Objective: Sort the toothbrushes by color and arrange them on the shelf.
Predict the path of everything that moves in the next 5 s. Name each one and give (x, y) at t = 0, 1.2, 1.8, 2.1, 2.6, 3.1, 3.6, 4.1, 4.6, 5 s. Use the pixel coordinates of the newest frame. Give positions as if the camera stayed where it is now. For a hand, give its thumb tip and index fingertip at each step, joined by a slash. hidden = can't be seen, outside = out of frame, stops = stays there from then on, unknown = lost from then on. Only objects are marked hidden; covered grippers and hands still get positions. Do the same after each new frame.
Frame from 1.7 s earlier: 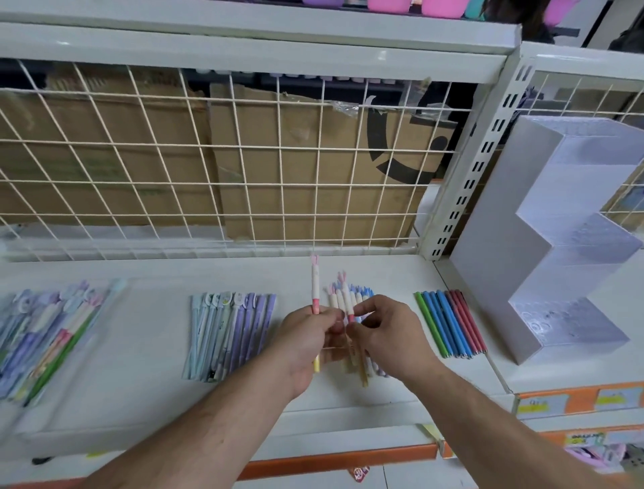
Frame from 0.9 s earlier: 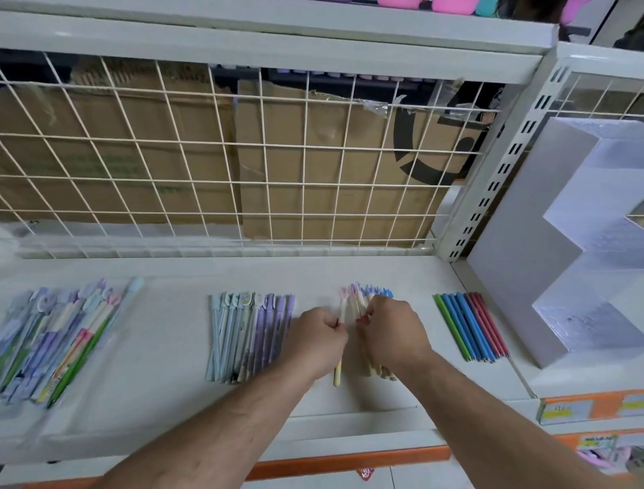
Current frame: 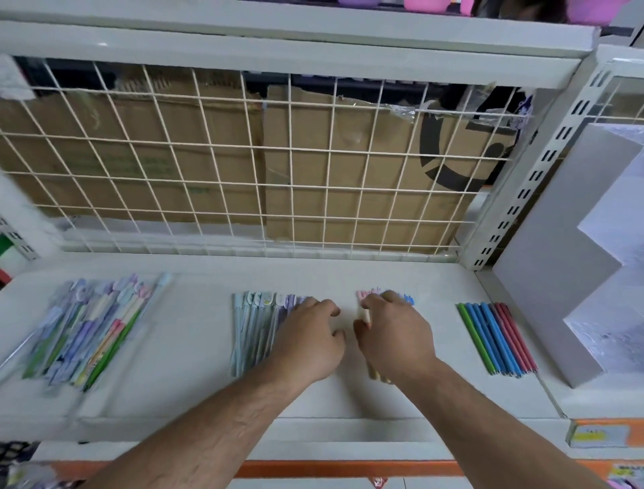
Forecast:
green pen: (114, 348) hidden hidden (165, 356) (281, 363) (380, 336) (458, 339) (464, 324) (467, 332) (469, 339)
light blue pen: (144, 313) (154, 298) (165, 300) (184, 301) (272, 289) (345, 292) (401, 292) (419, 292) (411, 298) (310, 324)
pink and yellow pen: (109, 341) hidden hidden (159, 330) (261, 326) (349, 328) (408, 328) (420, 337) (393, 352) (268, 348)
pale gray pen: hidden hidden hidden hidden hidden (353, 339) (405, 341) (412, 350) (389, 363) (279, 361)
left hand: (340, 325)/(339, 307) (139, 334)/(137, 320) (155, 330)/(160, 317) (191, 294)/(191, 308) (277, 299)/(283, 308) (344, 302)/(354, 303) (398, 304)/(409, 314) (413, 311)/(416, 322) (400, 322)/(418, 325) (289, 317)/(289, 329)
right hand: (362, 313)/(363, 302) (238, 310)/(241, 304) (242, 321)/(242, 328) (250, 326)/(245, 338) (269, 342)/(283, 341) (383, 348)/(392, 339) (476, 346)/(463, 342) (481, 337)/(464, 335) (404, 305)/(404, 312) (310, 324)/(315, 326)

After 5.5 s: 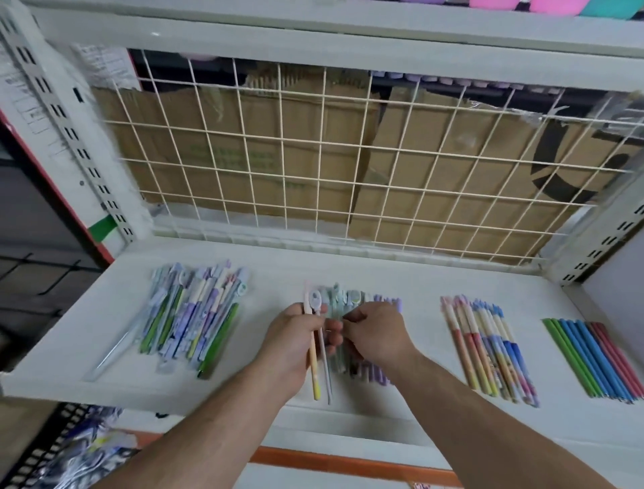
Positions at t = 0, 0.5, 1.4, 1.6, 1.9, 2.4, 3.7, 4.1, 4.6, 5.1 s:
pink and yellow pen: (312, 345) (326, 327) (378, 328) (430, 333) (473, 337) hidden hidden hidden hidden hidden
pale gray pen: (323, 348) (331, 328) hidden hidden hidden hidden hidden hidden hidden hidden
green pen: (219, 341) (219, 341) (219, 341) (219, 341) (219, 341) (219, 341) hidden hidden (312, 308) (426, 343)
light blue pen: hidden hidden (224, 314) (224, 314) (224, 314) (224, 314) hidden hidden (317, 298) (424, 314)
pale periwinkle pen: hidden hidden hidden hidden hidden hidden hidden (265, 301) (305, 282) (413, 290)
pink and yellow pen: hidden hidden hidden hidden hidden hidden hidden hidden (308, 323) (417, 330)
left hand: (329, 326)/(329, 312) (335, 310)/(341, 306) (379, 323)/(380, 316) (406, 333)/(413, 319) (438, 346)/(439, 328) (443, 346)/(442, 327) (231, 322)/(227, 311) (241, 325)/(244, 309) (318, 298)/(322, 295) (437, 307)/(437, 314)
right hand: (348, 324)/(347, 338) (335, 340)/(346, 329) (378, 336)/(383, 332) (429, 335)/(431, 323) (473, 329)/(474, 338) (473, 330)/(472, 324) (298, 318)/(302, 301) (306, 309)/(307, 293) (338, 318)/(335, 314) (444, 325)/(449, 333)

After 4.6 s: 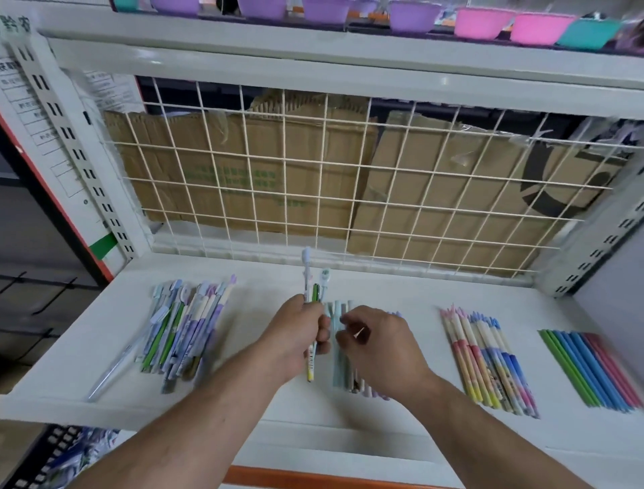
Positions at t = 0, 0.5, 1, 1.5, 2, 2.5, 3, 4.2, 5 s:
green pen: (314, 323) (427, 356) (556, 369) (566, 366) stops
light blue pen: (319, 313) (424, 327) (515, 351) (527, 361) (513, 354) (440, 346) (349, 344) hidden hidden
pale periwinkle pen: (307, 297) (405, 303) (480, 325) (496, 337) (486, 328) (414, 323) (311, 325) (324, 330) (303, 340)
pink and yellow pen: (311, 338) (418, 343) (506, 370) (518, 376) (506, 374) (424, 370) (305, 372) (287, 359) (350, 343)
left hand: (320, 313)/(324, 310) (437, 320)/(437, 327) (527, 344)/(535, 348) (540, 352)/(540, 355) (526, 343)/(534, 337) (441, 332)/(453, 340) (314, 323)/(327, 346) (285, 346)/(292, 308) (351, 337)/(352, 336)
right hand: (341, 333)/(338, 328) (444, 338)/(449, 346) (551, 356)/(560, 372) (581, 352)/(583, 357) (536, 343)/(545, 363) (446, 342)/(449, 353) (355, 336)/(361, 356) (327, 331)/(326, 344) (352, 345)/(351, 344)

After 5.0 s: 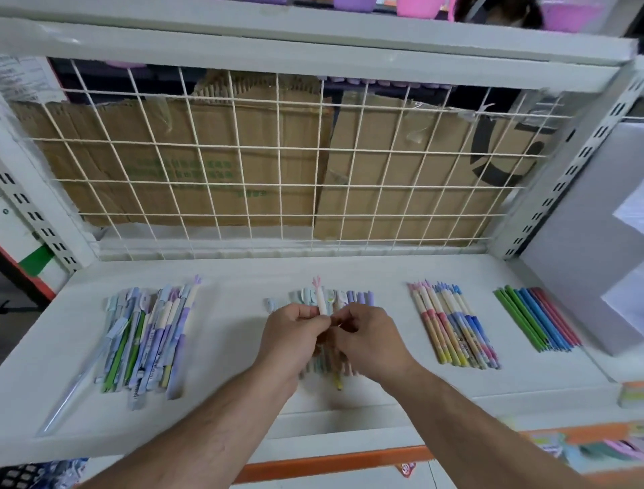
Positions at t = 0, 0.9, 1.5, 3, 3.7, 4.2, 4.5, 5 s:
pink and yellow pen: (327, 328) (444, 320) hidden hidden hidden hidden hidden hidden
purple and white pen: hidden hidden hidden (226, 307) (316, 307) (404, 309) (419, 319) (421, 320)
pink and yellow pen: hidden hidden hidden hidden (311, 306) (373, 318) (384, 315) (391, 309)
purple and white pen: hidden hidden hidden (219, 307) (301, 317) (369, 321) (381, 320) (387, 313)
pale periwinkle pen: hidden hidden hidden hidden hidden (361, 309) (372, 308) (373, 298)
left hand: (328, 322)/(328, 320) (424, 329)/(426, 319) (373, 327)/(368, 317) (209, 336)/(201, 320) (321, 306)/(323, 306) (390, 311)/(390, 314) (389, 315)/(390, 320) (400, 305)/(405, 306)
right hand: (330, 329)/(328, 328) (445, 310)/(447, 316) (379, 319)/(378, 306) (275, 320)/(275, 314) (336, 311)/(335, 314) (398, 317)/(404, 325) (417, 313)/(420, 310) (405, 310)/(409, 318)

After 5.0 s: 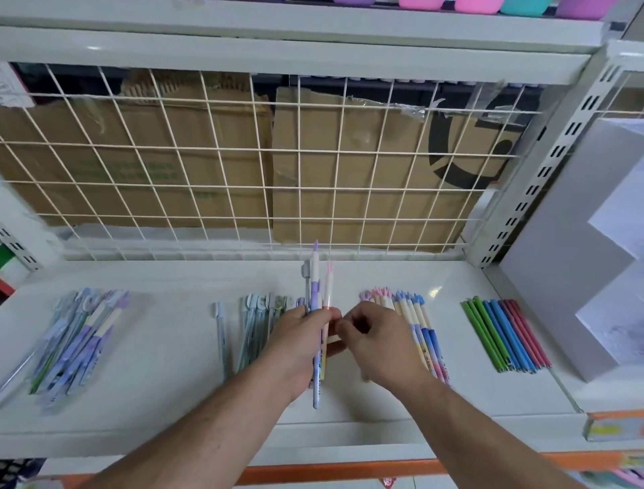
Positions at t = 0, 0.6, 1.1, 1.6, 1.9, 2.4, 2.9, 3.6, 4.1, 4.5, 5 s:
pink and yellow pen: (326, 321) (387, 325) (381, 323) hidden hidden hidden hidden hidden hidden hidden hidden
purple and white pen: (316, 325) (326, 328) (326, 330) (331, 334) (337, 343) (361, 331) (360, 341) stops
purple and white pen: hidden hidden hidden hidden (322, 300) (318, 322) (331, 314) (367, 338) stops
pale periwinkle pen: (308, 308) (318, 309) (316, 312) (317, 314) (318, 314) (308, 313) (317, 328) (319, 327) (329, 339) (348, 338) (343, 331)
left hand: (336, 316)/(342, 318) (339, 316)/(348, 318) (334, 315)/(347, 320) (335, 316)/(350, 322) (338, 312)/(352, 317) (319, 305)/(335, 322) (334, 326)/(346, 335) (325, 322)/(329, 341) (336, 337)/(325, 351) (341, 347)/(342, 338) (337, 349)/(330, 308)
right hand: (343, 322)/(345, 331) (382, 320)/(389, 321) (372, 324)/(384, 337) (373, 325)/(380, 336) (337, 334)/(341, 335) (360, 329)/(352, 315) (345, 303)/(344, 321) (364, 323)/(370, 322) (366, 321)/(373, 325) (385, 323)/(385, 328) (391, 322)/(390, 328)

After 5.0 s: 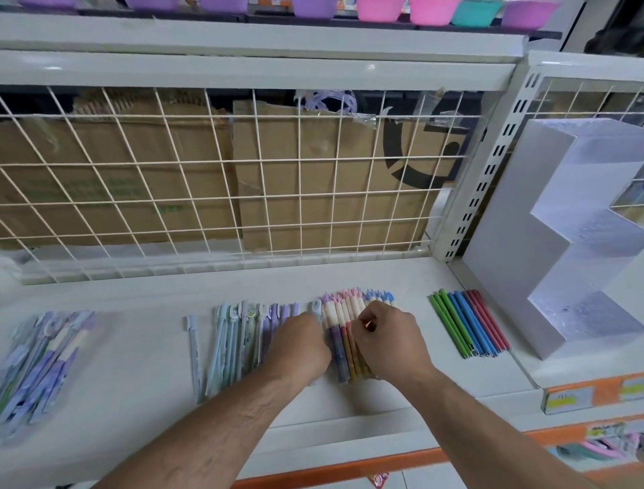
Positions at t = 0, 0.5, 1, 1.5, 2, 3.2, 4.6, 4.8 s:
pale periwinkle pen: (194, 358) (194, 358) (163, 344) (179, 348) hidden hidden hidden hidden
pale periwinkle pen: (316, 333) (215, 340) (194, 353) (208, 349) hidden hidden hidden hidden
purple and white pen: hidden hidden hidden hidden hidden (114, 328) (330, 326) (338, 337)
bunch of purple, blue and green pens: hidden hidden hidden (32, 372) (22, 371) (100, 349) (269, 348) (276, 348)
left hand: (311, 351)/(303, 312) (236, 342)/(231, 337) (192, 354)/(190, 352) (204, 339)/(201, 340) (94, 356)/(68, 344) (113, 345)/(106, 340) (287, 337)/(284, 352) (293, 337)/(295, 345)
right hand: (360, 320)/(360, 326) (299, 312)/(299, 300) (273, 317)/(274, 310) (266, 320)/(267, 313) (202, 338)/(201, 323) (206, 337)/(210, 322) (333, 332)/(335, 330) (349, 338)/(351, 344)

